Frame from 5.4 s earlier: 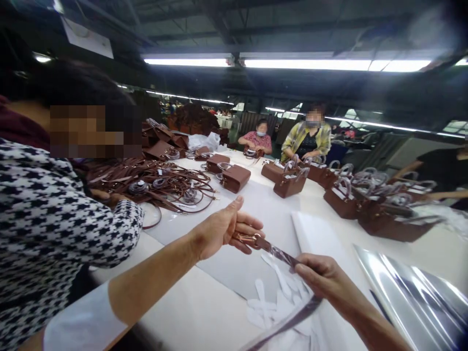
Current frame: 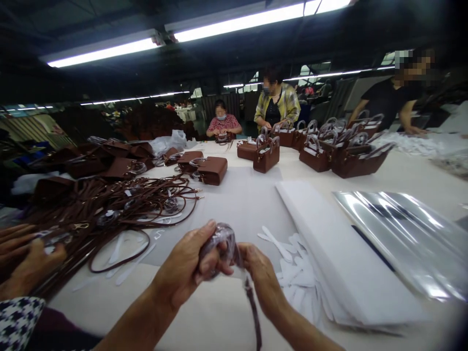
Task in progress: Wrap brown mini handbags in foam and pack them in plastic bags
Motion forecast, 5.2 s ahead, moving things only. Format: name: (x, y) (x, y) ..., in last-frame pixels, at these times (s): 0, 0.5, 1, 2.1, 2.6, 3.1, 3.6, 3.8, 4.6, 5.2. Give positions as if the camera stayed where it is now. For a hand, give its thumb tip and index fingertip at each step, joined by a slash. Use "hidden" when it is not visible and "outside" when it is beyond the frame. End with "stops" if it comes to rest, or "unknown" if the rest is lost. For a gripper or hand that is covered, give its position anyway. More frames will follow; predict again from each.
brown strap in clear plastic sleeve: (223, 248) (209, 190) (215, 218) (214, 231) (216, 235) (223, 239) (217, 245) (214, 250) (234, 245) (225, 247)
left hand: (214, 222)/(227, 251) (193, 177)/(212, 182) (225, 224)/(226, 227) (197, 216)/(212, 216) (198, 220)/(214, 219) (208, 226)/(222, 225) (207, 232)/(220, 235) (205, 235)/(215, 241) (224, 232)/(232, 235) (216, 233)/(224, 235)
right hand: (245, 250)/(233, 256) (245, 288)/(241, 286) unknown

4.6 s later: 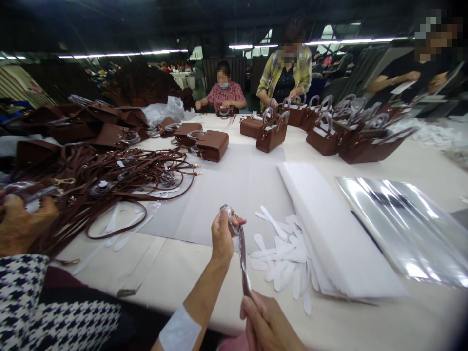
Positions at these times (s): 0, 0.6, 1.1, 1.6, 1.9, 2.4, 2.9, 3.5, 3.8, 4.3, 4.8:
brown strap in clear plastic sleeve: (233, 223) (223, 224) (236, 228) (253, 279) (260, 294) (253, 303) (258, 311) (243, 311) (240, 273) stops
left hand: (224, 210)/(232, 213) (214, 209)/(223, 212) (237, 221)/(242, 227) (265, 293)/(260, 289) (268, 316)/(259, 315) unknown
right hand: (244, 298)/(243, 322) (255, 290)/(255, 313) (253, 293)/(250, 316) (269, 270)/(274, 282) (284, 301)/(282, 299) (271, 324)/(261, 309) (271, 340)/(265, 322) (258, 331)/(254, 323) (244, 293)/(244, 295) (253, 293)/(241, 288) (248, 289)/(240, 286)

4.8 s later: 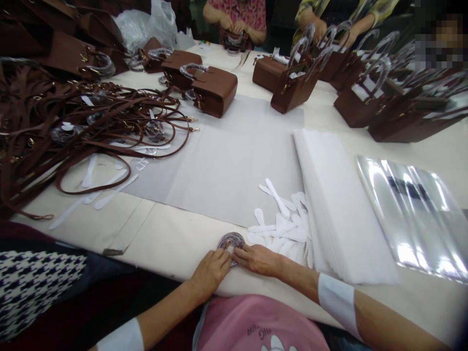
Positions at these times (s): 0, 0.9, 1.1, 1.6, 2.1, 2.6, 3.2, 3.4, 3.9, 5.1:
brown strap in clear plastic sleeve: (232, 246) (232, 245) (232, 244) (231, 244) (224, 232) (230, 232) (226, 234) (226, 234) (227, 233) hidden
white foam tie strip: hidden (259, 217) (258, 216) (267, 203) (241, 245) (240, 242) (234, 249) (231, 241) (229, 241) hidden
left hand: (231, 266)/(232, 262) (232, 261)/(233, 256) (232, 262)/(233, 256) (233, 261)/(235, 257) (219, 241)/(225, 233) (227, 247)/(230, 240) (231, 248)/(232, 245) (230, 249)/(231, 244) (223, 236)/(226, 236) unknown
right hand: (242, 262)/(233, 258) (261, 220)/(264, 216) (258, 219)/(261, 217) (273, 198)/(271, 197) (244, 243)/(246, 245) (235, 247)/(236, 248) (238, 253)/(230, 251) (235, 241)/(231, 243) (232, 241)/(233, 249) unknown

